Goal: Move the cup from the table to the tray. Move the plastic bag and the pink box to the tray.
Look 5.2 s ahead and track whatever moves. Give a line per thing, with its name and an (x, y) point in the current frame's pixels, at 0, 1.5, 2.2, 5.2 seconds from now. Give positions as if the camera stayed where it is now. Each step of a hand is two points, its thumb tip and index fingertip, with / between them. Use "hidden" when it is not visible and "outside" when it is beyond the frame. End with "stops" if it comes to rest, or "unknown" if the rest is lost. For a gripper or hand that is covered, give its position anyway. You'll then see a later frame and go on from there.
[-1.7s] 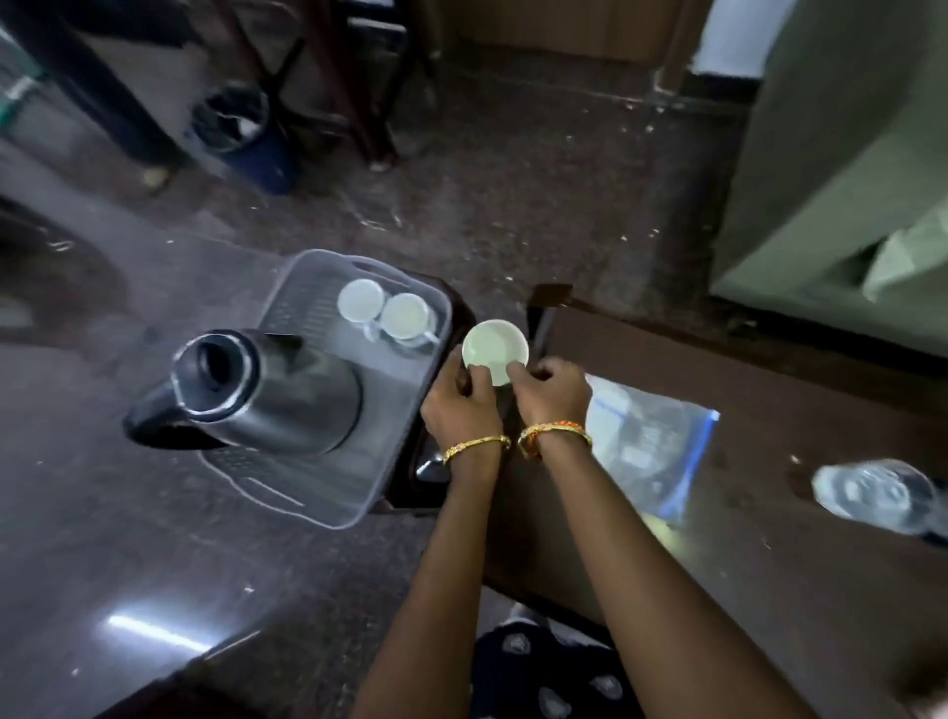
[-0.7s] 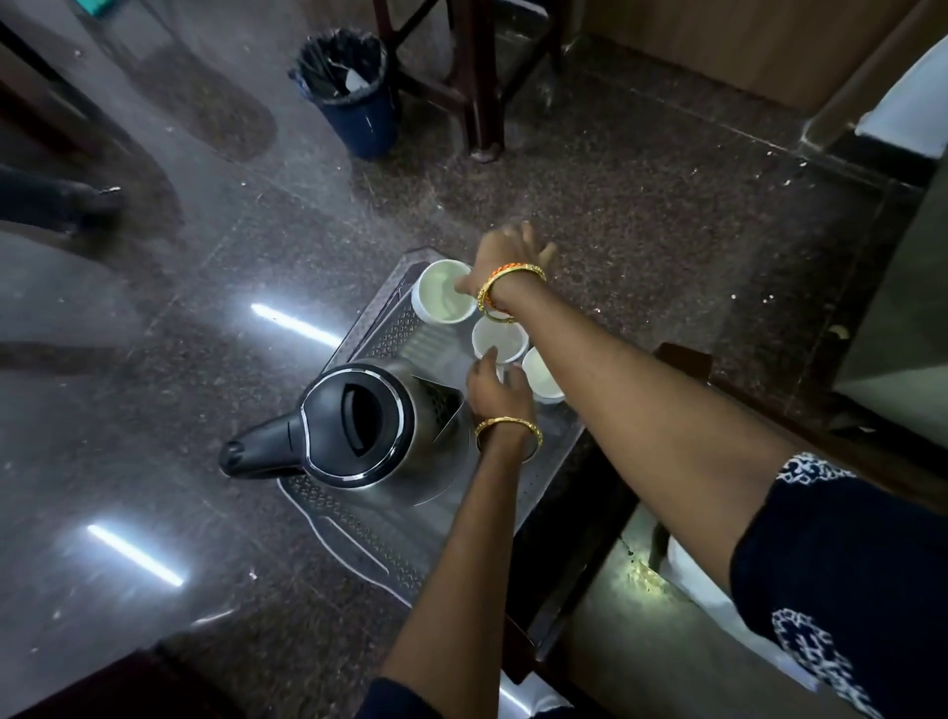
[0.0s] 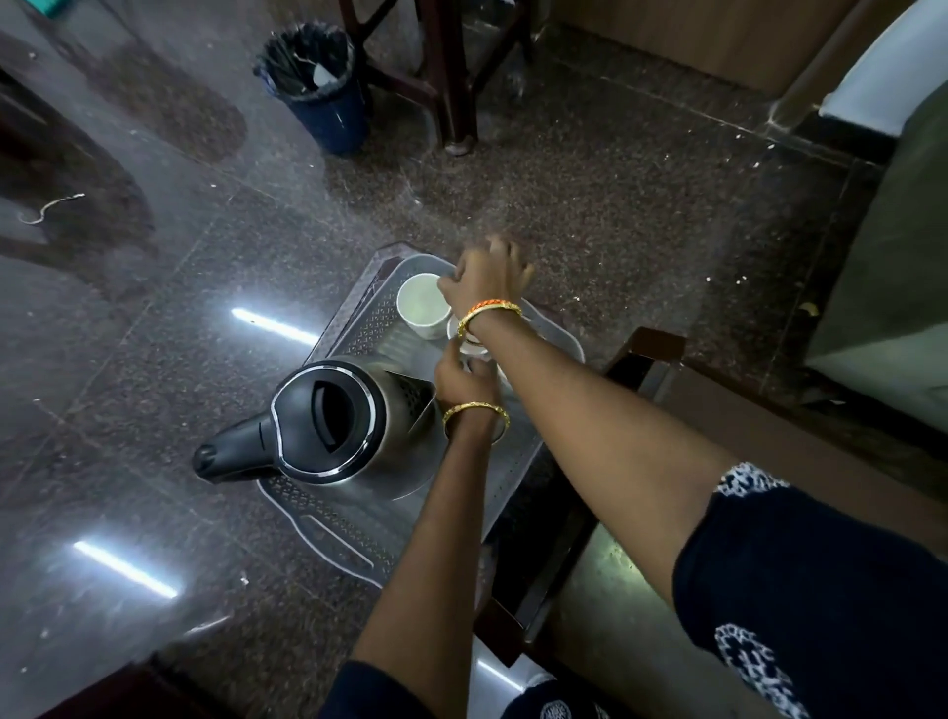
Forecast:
clear plastic zip bag: hidden (771, 552) outside (418, 345)
left hand: (477, 357)/(466, 334) (746, 660)/(748, 624) (822, 653)/(823, 628) (507, 363)/(478, 360)
right hand: (450, 273)/(460, 266) (793, 626)/(815, 644) outside (519, 393)/(521, 406)

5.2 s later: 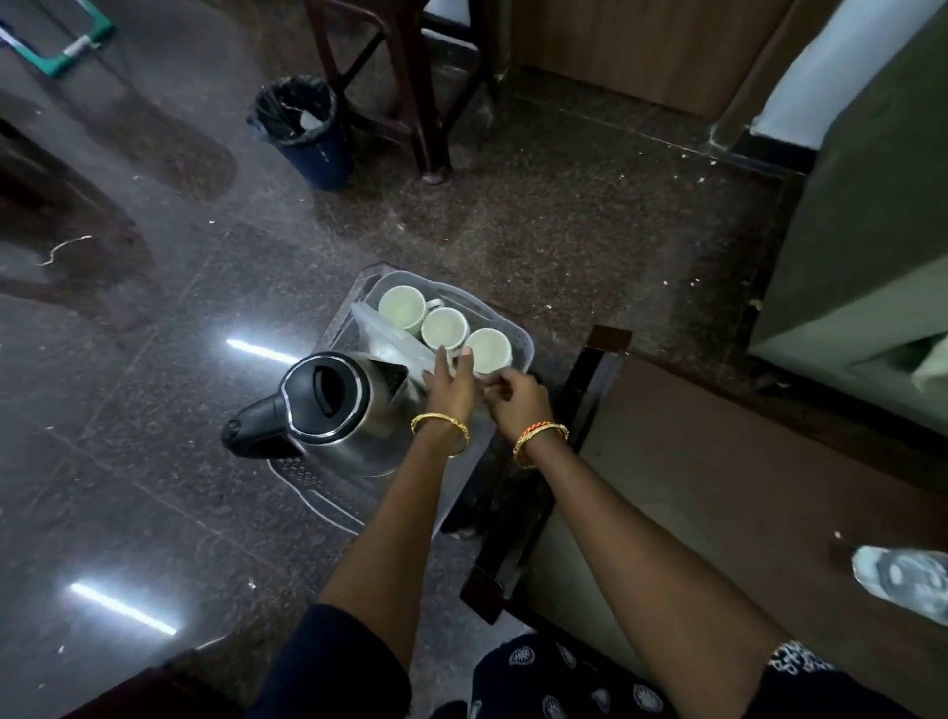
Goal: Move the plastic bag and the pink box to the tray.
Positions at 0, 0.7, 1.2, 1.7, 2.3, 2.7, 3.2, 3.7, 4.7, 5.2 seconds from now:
pink box: outside outside outside outside outside (771, 629) (537, 465) hidden hidden hidden
pink box: outside outside outside outside outside (836, 659) (567, 465) (478, 414) (471, 404) (464, 401)
left hand: (466, 351)/(446, 352) (825, 650)/(817, 671) outside outside outside (771, 667)/(749, 612) (534, 484)/(518, 448) (449, 396)/(466, 408) (471, 404)/(452, 427) (745, 546)/(730, 543)
right hand: (479, 375)/(481, 387) (858, 662)/(852, 665) outside outside outside (852, 710)/(868, 712) (583, 476)/(586, 446) (481, 425)/(491, 420) (545, 447)/(562, 464) (845, 626)/(853, 666)

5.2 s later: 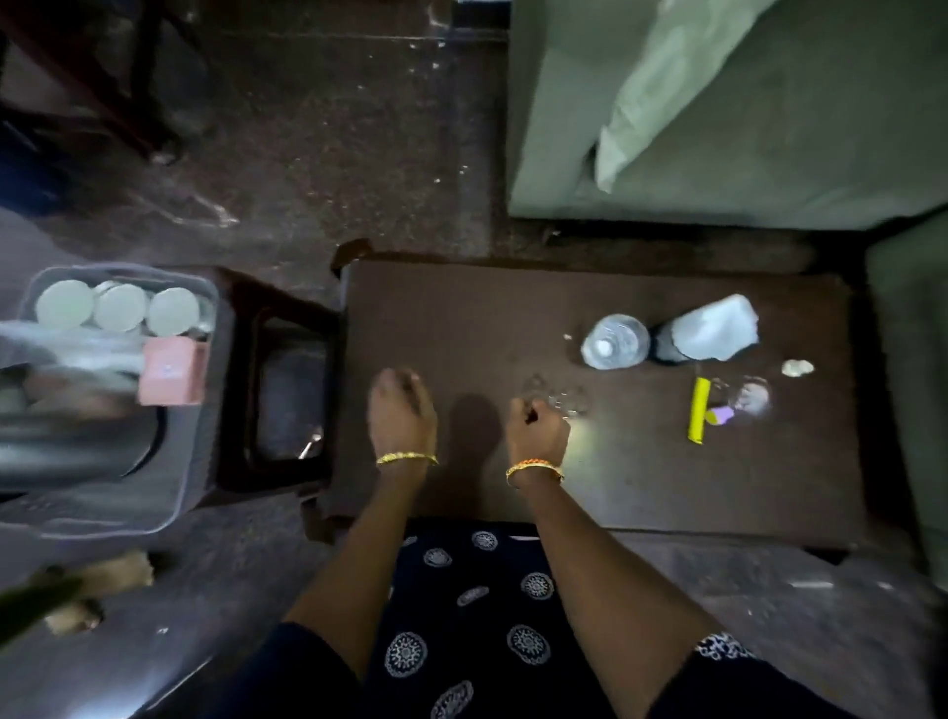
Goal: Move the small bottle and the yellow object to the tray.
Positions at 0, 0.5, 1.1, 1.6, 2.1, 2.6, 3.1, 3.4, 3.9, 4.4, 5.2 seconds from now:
small purple-capped bottle: (718, 415) (718, 415) (725, 412) (633, 423) (339, 430) (161, 449) (183, 442) stops
small white bottle: (797, 368) (797, 368) (780, 384) (664, 428) (419, 414) (159, 420) (174, 424) (183, 422) hidden hidden (188, 422)
left hand: (412, 378)/(409, 382) (738, 444)/(740, 429) (728, 415)/(724, 409) (642, 423)/(634, 420) (338, 435)/(330, 428) (156, 449)/(153, 455) (179, 440)/(180, 441) (184, 440)/(186, 442) (177, 442)/(185, 445) (180, 451)/(177, 445) (469, 429)/(461, 424)
right hand: (520, 402)/(517, 428) (789, 427)/(788, 432) (787, 385)/(782, 381) (671, 415)/(688, 444) (414, 417)/(420, 413) (159, 424)/(167, 410) (169, 399)/(147, 357) (181, 419)/(166, 377) (177, 419)/(158, 368) (171, 431)/(154, 391) (520, 448)/(524, 451)

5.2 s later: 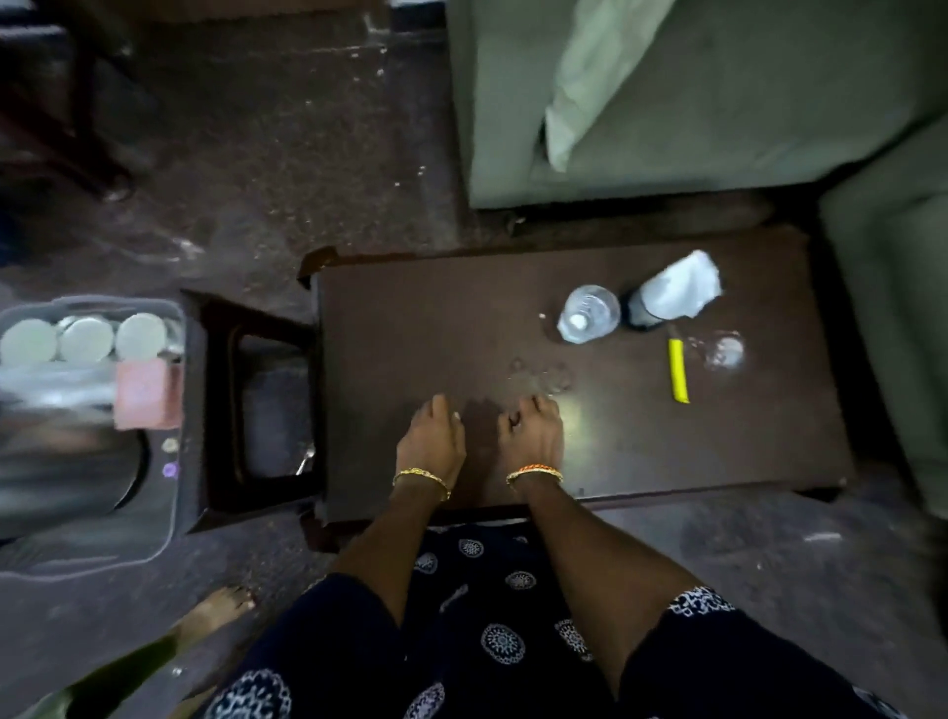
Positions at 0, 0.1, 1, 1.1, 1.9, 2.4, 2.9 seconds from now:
yellow stick-shaped object: (678, 369) (678, 369) (676, 359) (677, 361) (475, 427) (107, 447) (126, 485)
left hand: (453, 413)/(445, 410) (510, 414)/(499, 409) (667, 370)/(667, 366) (665, 373)/(663, 367) (474, 434)/(468, 433) (154, 507)/(204, 493) (179, 509)/(195, 504)
right hand: (506, 426)/(510, 428) (561, 414)/(564, 415) (671, 374)/(682, 375) (670, 375)/(679, 379) (470, 437)/(479, 434) (143, 440)/(131, 428) (124, 478)/(123, 475)

